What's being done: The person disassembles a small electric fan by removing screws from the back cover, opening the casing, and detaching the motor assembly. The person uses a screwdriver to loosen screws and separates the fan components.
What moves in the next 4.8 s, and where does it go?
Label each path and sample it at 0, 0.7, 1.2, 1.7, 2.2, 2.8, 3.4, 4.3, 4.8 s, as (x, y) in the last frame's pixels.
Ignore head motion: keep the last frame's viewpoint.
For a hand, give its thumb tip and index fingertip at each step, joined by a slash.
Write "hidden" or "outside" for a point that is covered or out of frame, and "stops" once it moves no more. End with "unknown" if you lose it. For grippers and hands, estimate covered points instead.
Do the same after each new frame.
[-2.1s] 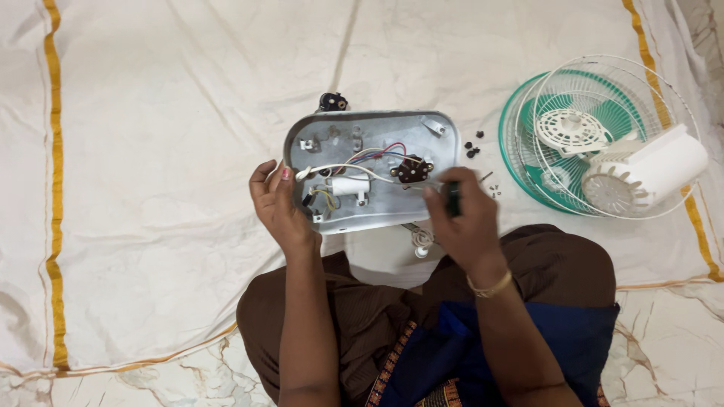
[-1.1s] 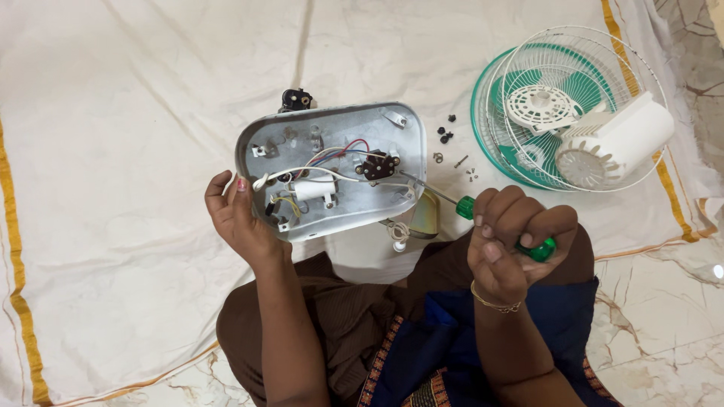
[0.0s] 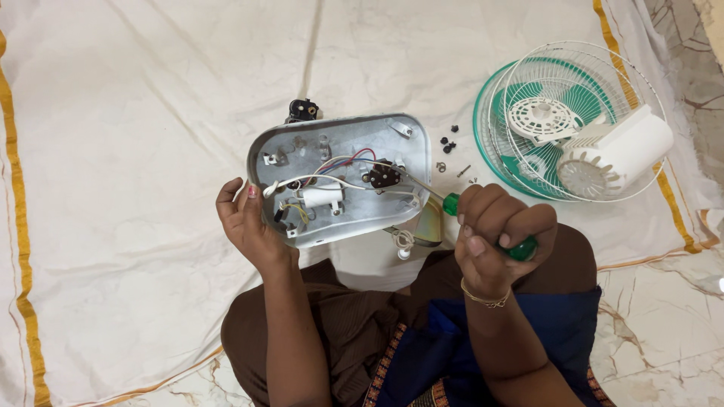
white fan base with neck and motor: (338, 179) (339, 179) (342, 179) (341, 178) (344, 177) (345, 177) (352, 188) (350, 192) (339, 177)
green-handled screwdriver: (457, 207) (448, 205) (444, 205) (443, 206) (443, 225) (448, 191) (439, 183) (444, 190) (451, 269)
left hand: (251, 189)/(236, 180) (250, 188)/(237, 181) (251, 188)/(239, 180) (250, 188)/(237, 180) (254, 188)/(240, 179) (256, 191)/(243, 184) (270, 217)/(261, 200) (271, 214)/(275, 200) (256, 182)/(272, 175)
right hand: (471, 234)/(512, 235) (464, 229)/(499, 236) (466, 229)/(495, 241) (460, 231)/(490, 246) (462, 259)/(494, 277) (421, 189)/(428, 158) (412, 178)/(422, 183) (423, 184)/(424, 174) (542, 304)/(526, 283)

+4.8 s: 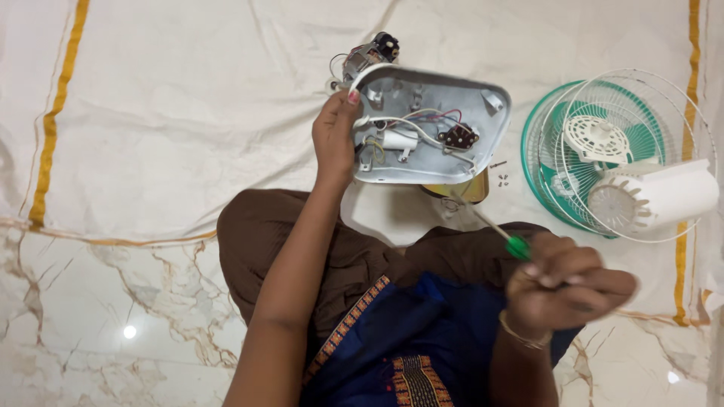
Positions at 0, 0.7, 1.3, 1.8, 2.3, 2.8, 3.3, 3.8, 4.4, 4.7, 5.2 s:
white fan base with neck and motor: (428, 124) (423, 121) (423, 122) (426, 131) (424, 133) (421, 129) (422, 127) (427, 140) stops
green-handled screwdriver: (515, 245) (444, 207) (435, 208) (418, 218) (428, 218) (451, 216) (435, 228) (436, 238) (425, 238) (430, 240) (450, 232)
left hand: (352, 96)/(363, 97) (335, 98)/(350, 99) (335, 101)/(351, 103) (341, 106)/(356, 113) (343, 108)/(356, 109) (337, 105)/(349, 106) (336, 104)/(349, 114) (351, 124)/(361, 124) (353, 126)/(361, 125) (352, 127)/(360, 128) (357, 130)/(367, 125)
right hand: (599, 303)/(583, 282) (457, 269)/(467, 265) (430, 270)/(446, 266) (404, 289)/(416, 280) (413, 274)/(428, 270) (451, 244)/(480, 225) (431, 264)/(436, 245) (436, 263)/(449, 243) (436, 252)/(427, 253) (436, 249)/(434, 248) (445, 243)/(448, 239)

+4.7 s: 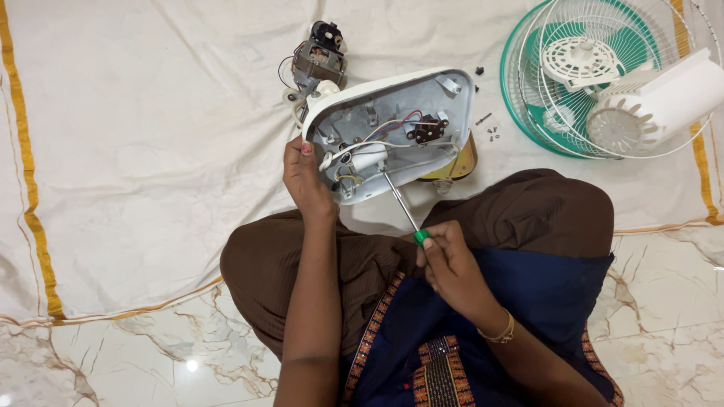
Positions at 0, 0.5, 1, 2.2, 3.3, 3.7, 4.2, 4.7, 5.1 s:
white fan base with neck and motor: (387, 133) (389, 137) (388, 135) (381, 115) (375, 114) (374, 116) stops
green-handled screwdriver: (419, 233) (433, 223) (414, 236) (388, 136) (440, 208) (428, 212) (417, 216) (410, 216) (405, 216)
left hand: (306, 144)/(316, 140) (311, 145)/(321, 135) (308, 144)/(319, 141) (291, 124)/(307, 126) (280, 124)/(299, 129) (281, 126)/(300, 132) (285, 125)/(302, 127) stops
right hand: (427, 241)/(426, 239) (432, 236)/(433, 232) (426, 236)/(411, 238) (365, 150)/(391, 132) (448, 228)/(452, 203) (436, 231)/(440, 210) (422, 235)/(425, 217) (412, 240)/(412, 214) (405, 229)/(410, 218)

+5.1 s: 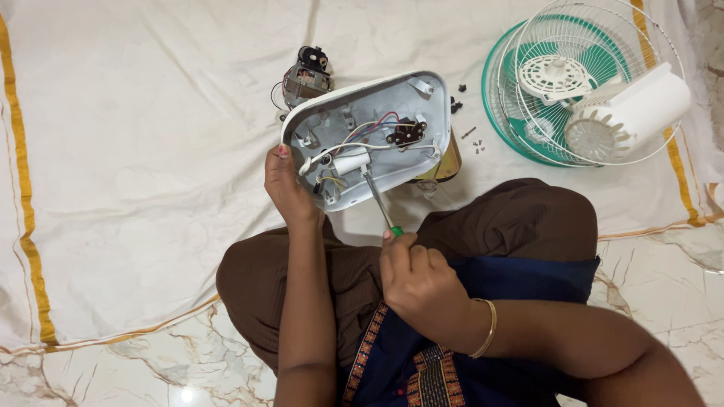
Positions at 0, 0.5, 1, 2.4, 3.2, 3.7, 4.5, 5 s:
white fan base with neck and motor: (366, 139) (367, 140) (368, 141) (372, 145) (374, 146) (370, 139) (385, 157) (407, 169)
green-handled screwdriver: (395, 230) (383, 232) (379, 230) (403, 238) (403, 240) (405, 235) (492, 127) (492, 136)
left hand: (281, 150)/(297, 151) (282, 151)/(297, 152) (285, 150)/(301, 153) (295, 153)/(307, 149) (299, 154)/(309, 154) (289, 154)/(302, 160) (319, 169)/(323, 162) (362, 177)/(361, 165)
right hand: (395, 242)/(400, 231) (393, 253)/(384, 232) (404, 236)/(375, 234) (403, 247)/(398, 242) (408, 233)/(393, 239) (411, 230)/(396, 236) (495, 138)/(498, 134) (476, 120)/(451, 131)

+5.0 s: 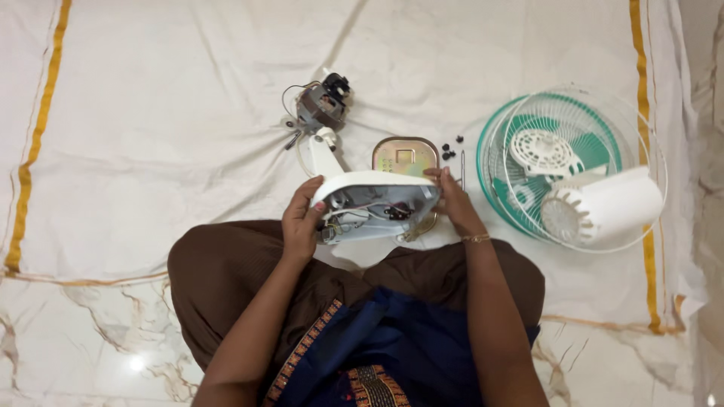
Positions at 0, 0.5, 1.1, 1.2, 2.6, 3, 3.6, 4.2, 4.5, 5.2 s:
white fan base with neck and motor: (371, 201) (362, 212) (353, 210) (351, 212) (322, 239) (330, 230) (297, 195) (311, 182) (314, 178) (293, 201)
iridescent metal cover plate: (405, 162) (405, 162) (405, 162) (405, 162) (399, 187) (395, 181) (403, 167) (450, 238) (328, 276) (259, 238)
left hand: (322, 201)/(326, 189) (332, 226)/(333, 214) (322, 216)/(314, 189) (306, 206)/(297, 176) (339, 263)/(325, 212) (321, 228)/(333, 214) (279, 167)/(289, 157) (274, 154)/(281, 139) (296, 145)/(302, 134) (287, 179)/(307, 167)
right hand: (447, 169)/(425, 174) (403, 201)/(401, 205) (389, 203)/(399, 199) (386, 205)/(397, 200) (410, 193)/(436, 173) (416, 190)/(421, 191) (429, 177)/(437, 165) (492, 250)/(517, 240) (339, 274)/(330, 266) (282, 231)/(276, 224)

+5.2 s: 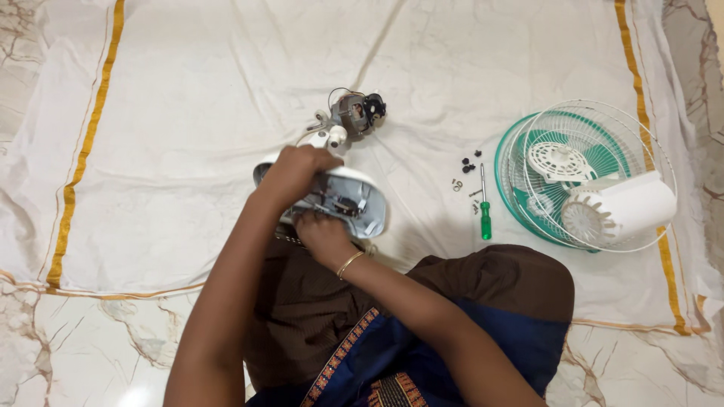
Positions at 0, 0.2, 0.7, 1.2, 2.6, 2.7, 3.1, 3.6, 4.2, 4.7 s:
white fan base with neck and motor: (326, 194) (321, 201) (326, 213) (328, 214) (330, 177) (327, 181) (324, 187) (318, 190) (323, 184) (324, 184)
iridescent metal cover plate: (288, 234) (292, 236) (297, 209) stops
left hand: (322, 174)/(340, 164) (311, 192)/(333, 184) (308, 202)/(324, 190) (329, 203)/(336, 192) (324, 145)/(334, 148) (321, 149)/(330, 152) (312, 153)/(325, 156) (305, 155)/(324, 154) (301, 163)/(323, 155) (296, 184)/(322, 162)
right hand: (310, 229)/(305, 221) (304, 231)/(302, 223) (385, 147)/(381, 153) (326, 152)/(327, 152) (388, 158)/(395, 160) (384, 162)/(392, 164) (377, 165)/(387, 167) (368, 171)/(373, 173) (440, 207)/(455, 190) (427, 189)/(445, 170)

